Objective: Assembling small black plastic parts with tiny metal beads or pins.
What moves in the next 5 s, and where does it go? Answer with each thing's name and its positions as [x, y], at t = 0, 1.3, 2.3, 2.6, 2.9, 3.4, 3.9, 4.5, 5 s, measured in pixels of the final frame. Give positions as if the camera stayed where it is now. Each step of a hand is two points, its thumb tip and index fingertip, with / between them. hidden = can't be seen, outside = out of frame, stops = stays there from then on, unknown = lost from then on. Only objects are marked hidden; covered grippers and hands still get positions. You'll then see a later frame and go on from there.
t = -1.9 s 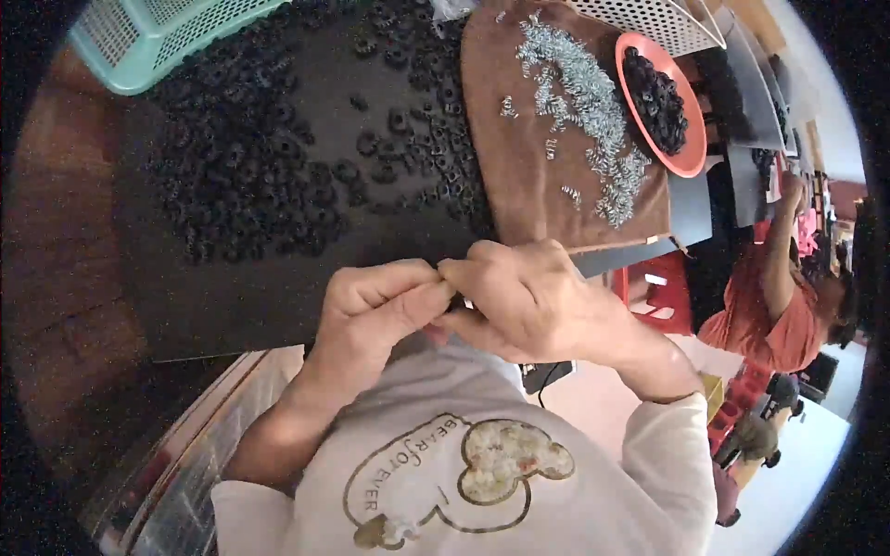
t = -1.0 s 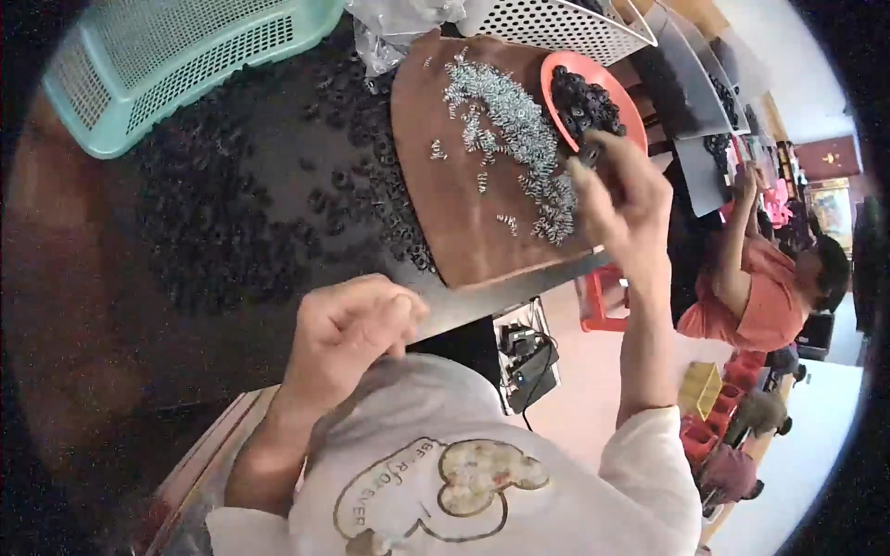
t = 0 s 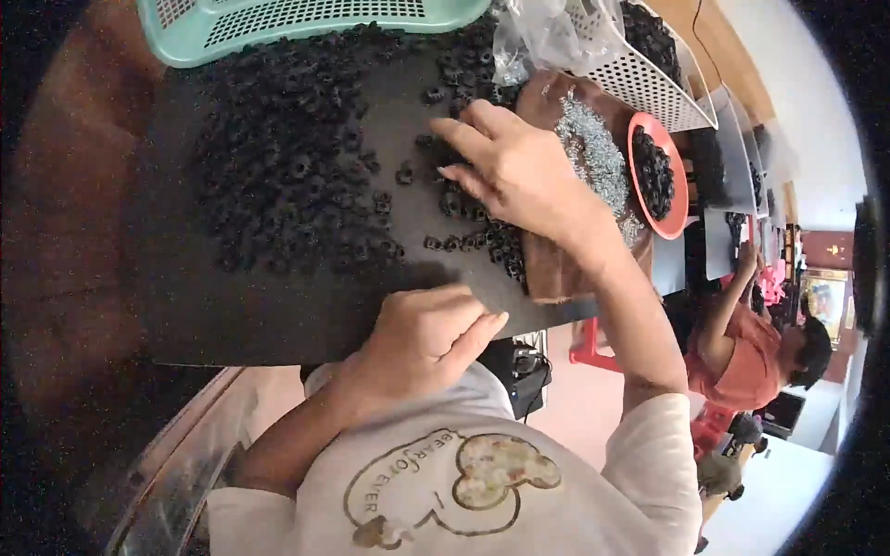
black plastic housing: hidden hidden [460, 318] [472, 329] [493, 321] [483, 325] stops
left hand: [492, 321]/[471, 331] [489, 315]/[467, 327] [437, 282]/[461, 302] [454, 298]/[469, 311] [471, 289]/[486, 305] [471, 307]/[478, 328] [471, 314]/[477, 334] stops
right hand: [446, 180]/[439, 125] [471, 154]/[467, 138] [486, 336]/[475, 292] [477, 344]/[474, 293] [496, 339]/[511, 297] [589, 238]/[589, 213] [593, 238]/[595, 218] [603, 199]/[607, 190] [609, 199]/[608, 200]

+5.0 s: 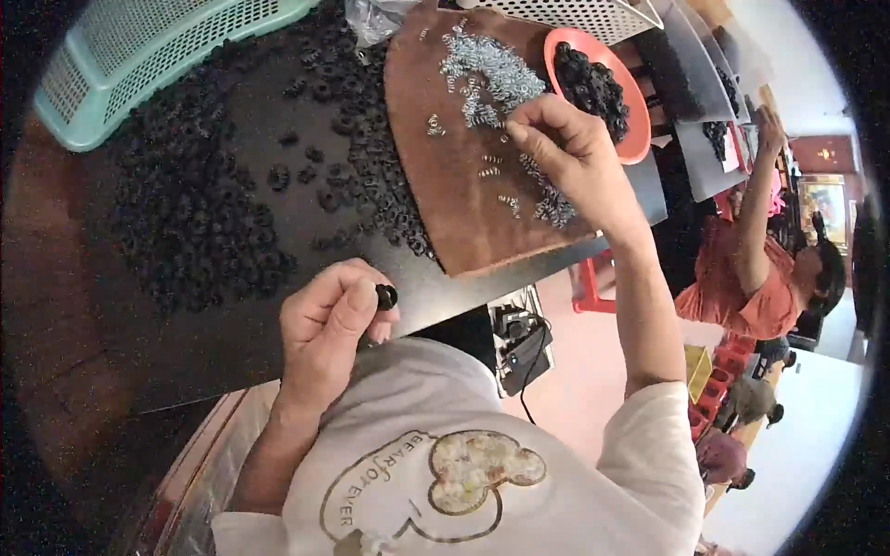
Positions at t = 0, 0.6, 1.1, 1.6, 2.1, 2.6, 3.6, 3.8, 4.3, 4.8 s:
black plastic housing: [385, 296] [364, 276] [356, 272] [362, 275] [369, 292] [357, 282] [364, 284] [367, 286] [369, 293] [362, 296]
small metal spring: [505, 135] [364, 271] hidden hidden hidden hidden hidden hidden hidden hidden
black plastic insert: hidden hidden hidden hidden hidden [312, 159] [372, 277] [373, 279] [373, 289] [368, 294]
left hand: [363, 284]/[386, 300] [333, 259]/[372, 273] [333, 258]/[365, 268] [333, 274]/[364, 271] [346, 291]/[370, 299] [336, 286]/[362, 292] [338, 281]/[363, 289] [341, 282]/[366, 291] [349, 289]/[375, 297] [348, 291]/[369, 300]
right hand: [517, 130]/[520, 131] [378, 269]/[377, 272] [385, 298]/[362, 261] [383, 261]/[364, 240] [347, 152]/[324, 137] [323, 161]/[316, 144] [386, 279]/[381, 270] [388, 282]/[381, 268] [391, 293]/[376, 266] [406, 298]/[363, 259]

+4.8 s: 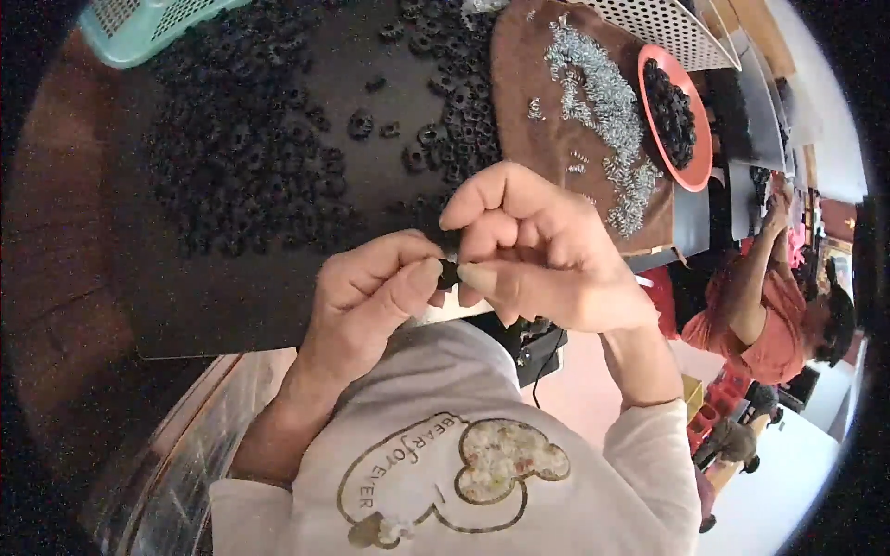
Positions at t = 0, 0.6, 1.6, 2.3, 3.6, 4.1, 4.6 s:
black plastic housing: [446, 274] [461, 263] [468, 283] [693, 132] hidden hidden hidden
black plastic housing: hidden hidden hidden hidden [379, 130] [427, 251] [455, 277]
left hand: [430, 265]/[446, 277] [440, 262]/[453, 269] [451, 276]/[464, 287] [448, 293]/[465, 304] [450, 290]/[463, 315] [397, 241]/[440, 255] [428, 259]/[456, 261]
right hand: [496, 285]/[462, 235] [477, 258]/[450, 190] [473, 291]/[476, 248] [682, 146]/[697, 122] [389, 146]/[393, 122] [440, 271]/[430, 233] [466, 307]/[456, 255]

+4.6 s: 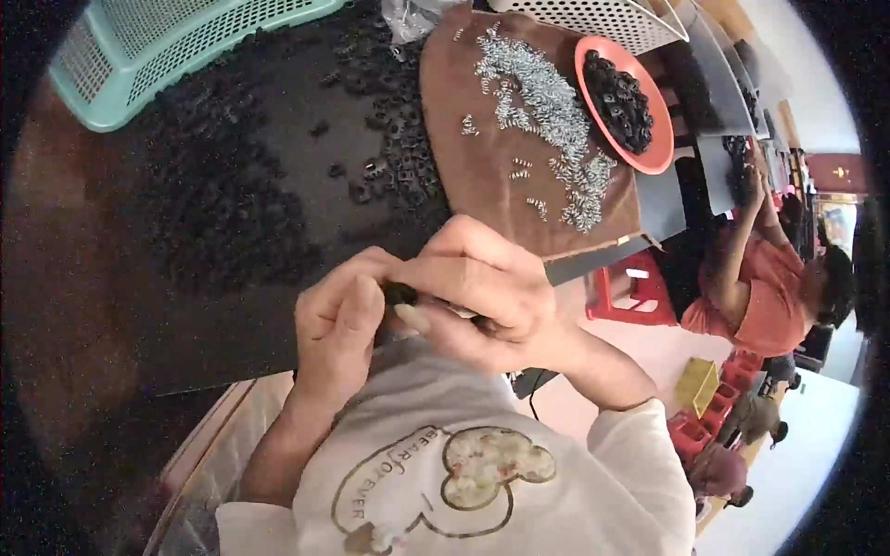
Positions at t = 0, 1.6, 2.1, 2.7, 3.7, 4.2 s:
black plastic housing: [399, 295] [397, 286] [397, 289] [389, 296] [366, 284] [364, 277]
black plastic insert: hidden hidden hidden hidden [328, 194] [373, 271]
left hand: [370, 281]/[404, 280] [361, 276]/[394, 274] [367, 279]/[396, 280] [362, 292]/[389, 291] [335, 284]/[372, 281] [329, 276]/[368, 266]
right hand: [415, 322]/[392, 274] [415, 287]/[412, 274] [410, 310]/[398, 280] [370, 182]/[376, 168] [332, 203]/[337, 190] [401, 274]/[396, 270]

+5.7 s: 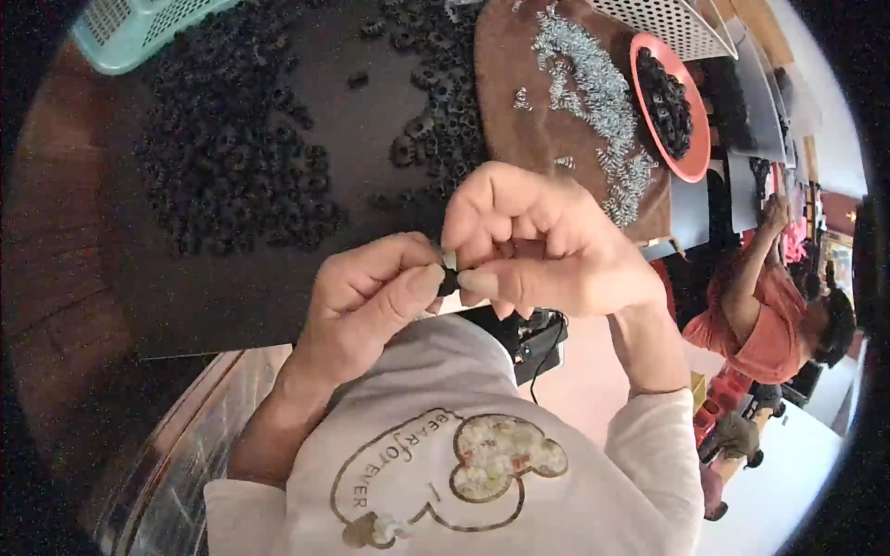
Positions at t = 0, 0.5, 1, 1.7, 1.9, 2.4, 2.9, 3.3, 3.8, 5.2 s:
black plastic housing: [446, 281] [442, 279] [441, 261] [454, 264] [455, 265] [460, 263] [447, 266] [687, 119] hidden hidden
left hand: [426, 275]/[439, 276] [426, 270]/[439, 278] [427, 265]/[441, 272] [437, 270]/[447, 282] [437, 268]/[448, 278] [438, 264]/[454, 274] [430, 266]/[446, 272] [414, 277]/[443, 293] stops
right hand: [474, 294]/[456, 248] [476, 289]/[431, 223] [458, 247]/[447, 230] [444, 288]/[456, 232] [448, 290]/[456, 235] [463, 288]/[472, 240] [455, 286]/[466, 253] [665, 135]/[683, 115] [651, 116]/[651, 90] [378, 88]/[360, 67]

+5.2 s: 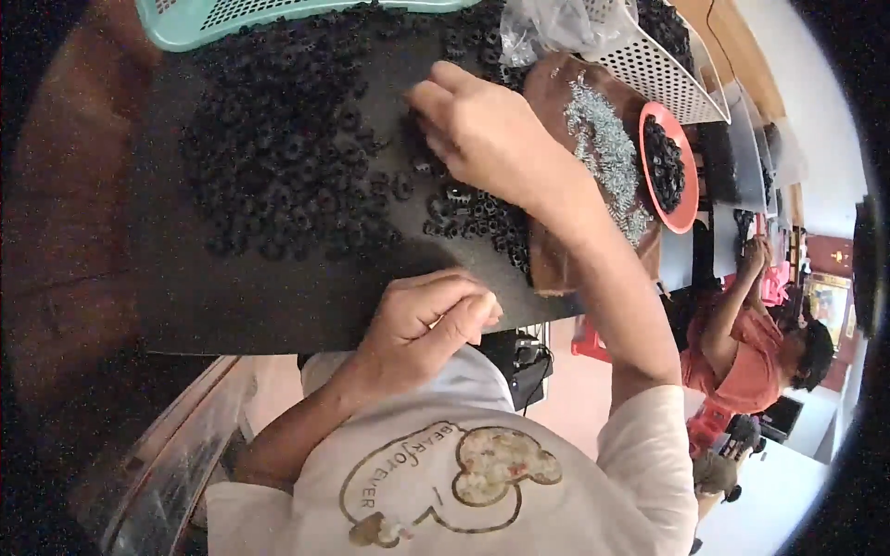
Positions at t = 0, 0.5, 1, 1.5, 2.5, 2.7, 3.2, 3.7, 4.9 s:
black plastic housing: [414, 122] [482, 257] [464, 296] [476, 326] [450, 347] [439, 348] [439, 356] [440, 350] [451, 317]
left hand: [485, 301]/[490, 321] [446, 263]/[470, 263] [429, 289]/[462, 274] [450, 307]/[476, 304] [429, 325]/[458, 347] [414, 322]/[451, 343] [411, 334]/[449, 350] [412, 330]/[447, 352] [420, 299]/[455, 312]
right hand: [440, 129]/[427, 106] [502, 267]/[497, 232] [481, 326]/[483, 271] [492, 353]/[500, 310] [647, 248]/[648, 241] [629, 259]/[632, 246] [602, 283]/[607, 264] [621, 238]/[623, 221] [486, 323]/[485, 319]

